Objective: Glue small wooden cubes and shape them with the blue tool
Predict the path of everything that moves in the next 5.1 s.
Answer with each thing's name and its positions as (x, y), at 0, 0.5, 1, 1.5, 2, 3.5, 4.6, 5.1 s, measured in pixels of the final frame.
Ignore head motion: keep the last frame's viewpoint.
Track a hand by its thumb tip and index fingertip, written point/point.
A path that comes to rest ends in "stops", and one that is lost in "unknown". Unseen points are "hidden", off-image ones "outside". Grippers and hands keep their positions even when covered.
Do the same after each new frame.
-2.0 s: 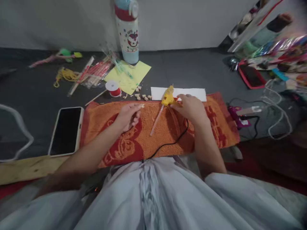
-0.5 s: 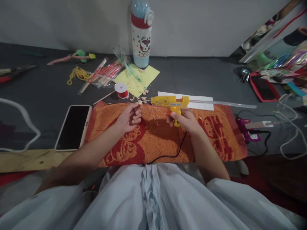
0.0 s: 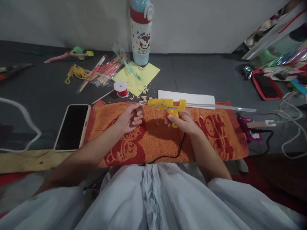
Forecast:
right hand: (166, 117)/(166, 123) (166, 118)/(168, 126) (169, 118)/(168, 125) (169, 118)/(169, 126) stops

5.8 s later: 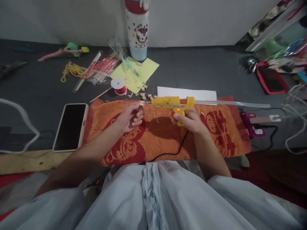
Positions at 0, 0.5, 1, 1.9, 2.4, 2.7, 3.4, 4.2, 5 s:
yellow hot glue gun: (177, 103) (175, 104) (176, 104) (180, 96) (175, 96) (176, 96) (179, 97) stops
glued cluster of small wooden cubes: (142, 103) (142, 103) (142, 104) (138, 98) (138, 100) (146, 107) (147, 108) stops
left hand: (143, 104)/(141, 108) (143, 104)/(140, 109) (144, 105)/(141, 109) (138, 100)/(137, 103) (139, 101)/(136, 105) (147, 107)/(144, 109) (149, 108)/(145, 111) stops
right hand: (172, 115)/(173, 122) (172, 116)/(173, 123) (172, 116)/(174, 123) (181, 104)/(184, 96) (177, 98)/(175, 101) (160, 91)/(158, 93) (130, 95)/(129, 96) (147, 76)/(144, 78) (149, 87)/(145, 90)

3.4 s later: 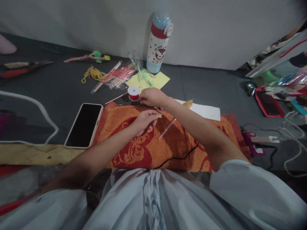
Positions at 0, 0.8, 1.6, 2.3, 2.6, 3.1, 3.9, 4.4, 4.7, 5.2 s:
glued cluster of small wooden cubes: (160, 116) (160, 116) (160, 116) (160, 116) (161, 116) (161, 116) (156, 110) (156, 110) (156, 110) (159, 113)
left hand: (162, 115)/(158, 118) (160, 116)/(157, 117) (160, 117)/(157, 118) (160, 116)/(158, 117) (162, 116)/(158, 117) (161, 116)/(158, 117) (158, 111)/(153, 111) (157, 111)/(153, 110) (158, 111)/(153, 111) (161, 113)/(156, 114)
right hand: (143, 101)/(141, 102) (159, 87)/(156, 88) (161, 97)/(156, 99) (158, 98)/(152, 99) (150, 101)/(148, 103) (152, 99)/(151, 101) (169, 115)/(163, 109) (166, 114)/(167, 111) (166, 113)/(168, 111) (162, 115)/(164, 113)

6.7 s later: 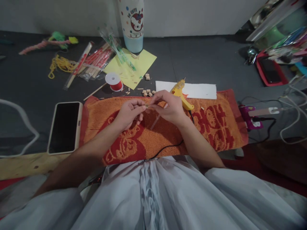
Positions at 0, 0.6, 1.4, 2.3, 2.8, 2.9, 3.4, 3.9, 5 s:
glued cluster of small wooden cubes: (146, 107) (147, 105) (146, 106) (145, 104) (146, 103) (146, 103) (145, 103) (145, 102) (143, 100)
left hand: (148, 107)/(144, 106) (148, 105)/(144, 107) (147, 106)/(144, 107) (143, 108)/(143, 103) (145, 106)/(145, 104) (145, 107)/(145, 104) (146, 106)/(143, 104) (146, 102)/(144, 99) (143, 101)/(143, 98)
right hand: (152, 105)/(151, 102) (153, 102)/(151, 106) (151, 103)/(146, 107) (148, 104)/(149, 105) (149, 104)/(150, 107) (149, 104)/(150, 107) (148, 104)/(150, 107) (150, 101)/(149, 100) (156, 93)/(156, 96)

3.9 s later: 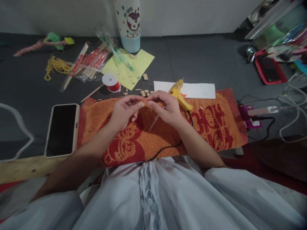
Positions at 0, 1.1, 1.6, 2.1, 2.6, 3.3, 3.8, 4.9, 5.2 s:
glued cluster of small wooden cubes: (143, 103) (140, 102) (140, 101) (140, 101) (139, 100) (137, 99) (141, 104) (140, 101) (138, 99)
left hand: (144, 104)/(142, 100) (141, 102)/(141, 99) (141, 101)/(141, 98) (140, 100)/(140, 97) (139, 100)/(139, 97) (138, 99)/(139, 96) (142, 105)/(140, 100) (141, 102)/(139, 97) (140, 100)/(138, 96)
right hand: (148, 102)/(147, 101) (154, 94)/(153, 97) (153, 96)/(151, 96) (148, 90)/(153, 93) (155, 88)/(151, 92) (141, 99)/(137, 97) (142, 98)/(142, 101) (150, 88)/(156, 96) (142, 99)/(141, 95)

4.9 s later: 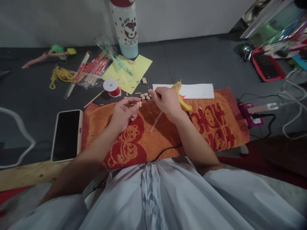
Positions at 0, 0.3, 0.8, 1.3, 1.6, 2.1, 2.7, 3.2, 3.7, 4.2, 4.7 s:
left hand: (141, 106)/(139, 100) (140, 104)/(138, 100) (141, 106)/(139, 101) (143, 107)/(140, 102) (142, 107)/(140, 102) (145, 109)/(143, 103) (141, 107)/(141, 102) (145, 112)/(141, 102) (141, 114)/(137, 101) (139, 111)/(135, 101) (140, 109)/(136, 104)
right hand: (149, 91)/(155, 99) (142, 103)/(140, 98) (139, 106)/(141, 104) (141, 104)/(142, 105) (140, 108)/(141, 104) (140, 109)/(144, 108) (146, 96)/(149, 100) (148, 94)/(156, 101) (141, 104)/(143, 106) (140, 109)/(139, 106) (140, 108)/(138, 106)

